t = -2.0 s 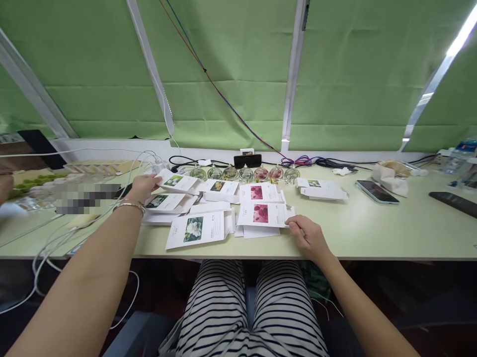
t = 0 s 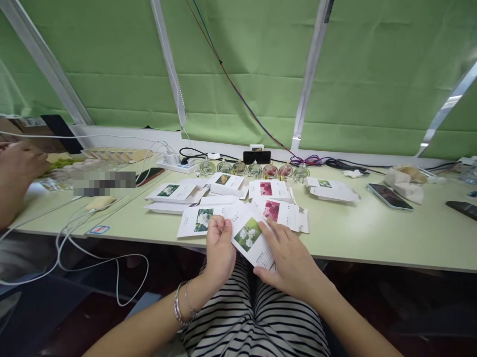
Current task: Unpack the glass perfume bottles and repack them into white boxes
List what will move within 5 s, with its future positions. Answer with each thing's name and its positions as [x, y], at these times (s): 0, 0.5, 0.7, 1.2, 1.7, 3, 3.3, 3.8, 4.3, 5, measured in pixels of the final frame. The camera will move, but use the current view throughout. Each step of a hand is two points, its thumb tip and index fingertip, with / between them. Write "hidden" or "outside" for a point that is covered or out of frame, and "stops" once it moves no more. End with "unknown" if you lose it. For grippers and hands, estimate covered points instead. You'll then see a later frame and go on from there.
white perfume box with light green flower picture: [252, 237] [274, 242] [282, 238] [282, 237] [282, 236] [282, 236] [282, 239] [344, 204] [348, 207] [344, 204]
left hand: [231, 219]/[221, 230] [258, 247]/[250, 235] [266, 251]/[261, 233] [264, 253]/[268, 242] [262, 249]/[263, 243] [262, 249]/[261, 244] [261, 250]/[264, 231] [261, 256]/[264, 219] [260, 255]/[265, 223] [260, 256]/[267, 225]
right hand: [256, 269]/[259, 224] [293, 267]/[279, 233] [301, 261]/[289, 228] [315, 256]/[303, 224] [315, 257]/[305, 230] [309, 255]/[300, 214] [301, 264]/[291, 228] [346, 241]/[339, 202] [339, 226]/[343, 207] [332, 213]/[338, 200]

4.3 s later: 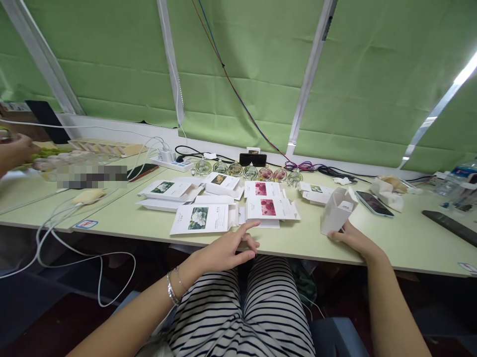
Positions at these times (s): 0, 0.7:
right hand: [328, 230]/[333, 212] [323, 217]/[328, 205]

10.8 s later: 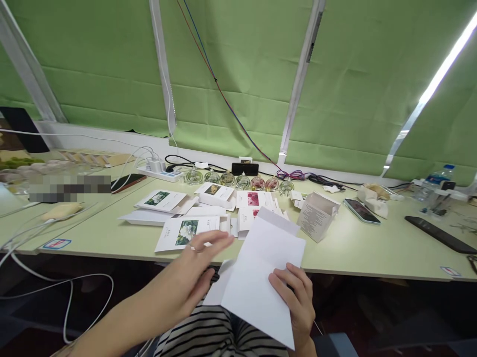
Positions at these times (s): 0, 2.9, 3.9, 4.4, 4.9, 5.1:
plain white folding cardboard insert: [261, 276] [255, 266] [251, 256] [250, 255] [250, 259] [249, 261]
left hand: [203, 278]/[228, 249] [233, 262]/[241, 256] [236, 265]/[239, 255] [235, 266]/[233, 236] [231, 265]/[239, 264] [234, 280]/[241, 267]

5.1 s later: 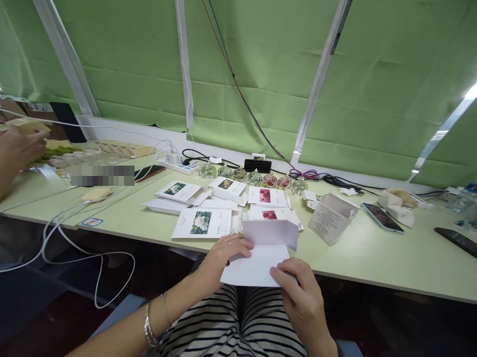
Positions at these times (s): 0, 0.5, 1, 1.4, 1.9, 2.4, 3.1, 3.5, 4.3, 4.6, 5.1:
white perfume box with light green flower picture: [332, 218] [332, 218] [332, 218] [332, 218] [332, 218] [332, 218] [332, 218] [332, 218] [276, 256] [272, 259] [270, 260]
plain white folding cardboard insert: [259, 254] [264, 261] [269, 263] [267, 249] [267, 248] [266, 250] [248, 247] [235, 244] [227, 234] [230, 229] [223, 222]
left hand: [244, 271]/[251, 259] [238, 269]/[245, 269] [241, 265]/[250, 274] [245, 268]/[248, 258] [242, 260]/[241, 264] [241, 262]/[237, 266] [252, 288]/[256, 244] [248, 286]/[250, 272] [244, 279]/[253, 241] [247, 263]/[250, 228] [245, 249]/[244, 222]
right hand: [288, 277]/[271, 274] [287, 279]/[275, 267] [284, 280]/[279, 267] [281, 268]/[281, 253] [283, 266]/[287, 250] [282, 272]/[285, 240] [263, 282]/[275, 238] [282, 258]/[305, 230] [285, 276]/[283, 261] [280, 282]/[279, 267] [279, 284]/[281, 273]

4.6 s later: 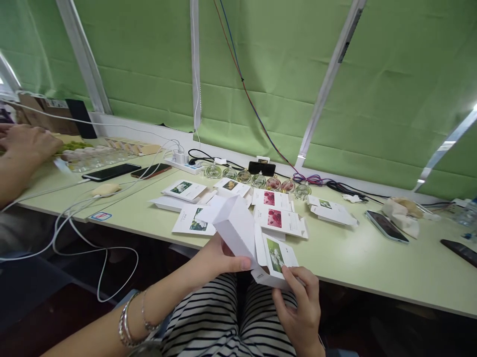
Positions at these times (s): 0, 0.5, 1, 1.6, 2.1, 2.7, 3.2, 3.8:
white perfume box with light green flower picture: [277, 260] [274, 261] [278, 260] [278, 260] [269, 262] [345, 229] [339, 228] [342, 226]
plain white folding cardboard insert: [236, 228] [230, 221] [236, 234] [244, 251] hidden hidden hidden hidden
left hand: [253, 262]/[255, 229] [251, 248]/[250, 223] unknown
right hand: [283, 284]/[283, 268] [282, 286]/[285, 274] [280, 282]/[282, 273] [278, 284]/[289, 275] [275, 286]/[283, 278] [335, 243]/[349, 246] [330, 241]/[355, 242] [331, 240]/[339, 249]

